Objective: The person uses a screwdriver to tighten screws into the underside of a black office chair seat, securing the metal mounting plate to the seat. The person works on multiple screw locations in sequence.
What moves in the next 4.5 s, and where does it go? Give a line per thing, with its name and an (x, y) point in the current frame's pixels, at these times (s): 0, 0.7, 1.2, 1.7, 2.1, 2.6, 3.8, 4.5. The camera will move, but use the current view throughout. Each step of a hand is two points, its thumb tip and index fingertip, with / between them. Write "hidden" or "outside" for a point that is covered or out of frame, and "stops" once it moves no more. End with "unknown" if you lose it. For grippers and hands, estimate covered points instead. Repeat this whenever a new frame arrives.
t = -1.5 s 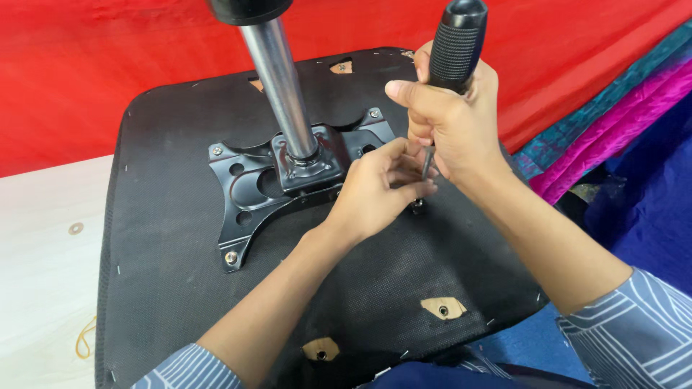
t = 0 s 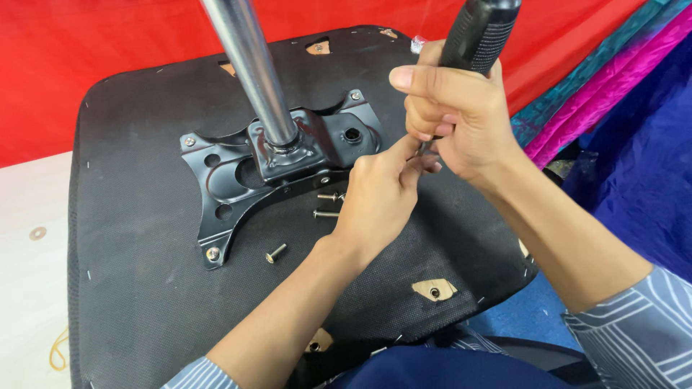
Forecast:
black-handled screwdriver: (460, 70) (464, 67) (457, 72) (463, 88) (438, 73) (415, 78) (378, 214) (382, 250)
silver screw: (277, 254) (277, 254) (277, 254) hidden hidden hidden (294, 328) (317, 340)
left hand: (418, 157)/(433, 136) (414, 162)/(438, 141) (414, 164)/(426, 146) (410, 180)/(434, 172) (413, 177)/(419, 173) (372, 188)/(384, 136) (314, 306)/(317, 294) (330, 335)/(342, 318)
right hand: (407, 83)/(448, 98) (440, 86)/(475, 93) (402, 82)/(433, 91) (527, 139)/(485, 137) (415, 115)/(450, 109) (371, 82)/(413, 102) (343, 207)/(403, 240) (340, 242)/(404, 266)

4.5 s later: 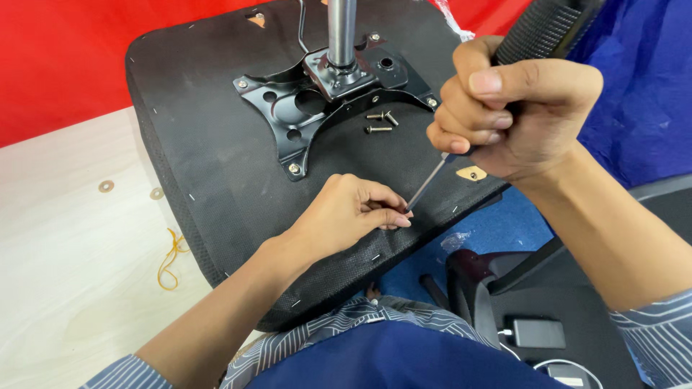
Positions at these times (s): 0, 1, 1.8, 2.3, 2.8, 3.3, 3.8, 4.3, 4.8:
black-handled screwdriver: (506, 81) (481, 85) (512, 75) (512, 75) (510, 101) (493, 109) (436, 117) (422, 128) (445, 132)
left hand: (404, 222)/(408, 212) (418, 238)/(420, 223) (406, 232)/(407, 224) (400, 229)/(414, 219) (405, 234)/(405, 218) (407, 235)/(404, 219) (403, 235)/(408, 219) (413, 236)/(404, 221) (414, 231)/(410, 215)
right hand: (480, 75)/(513, 99) (453, 88)/(484, 107) (476, 86)/(509, 105) (474, 99)/(505, 112) (460, 131)/(502, 137) (448, 139)/(485, 145) (426, 182)/(401, 132) (418, 199)/(408, 147) (446, 198)/(411, 140)

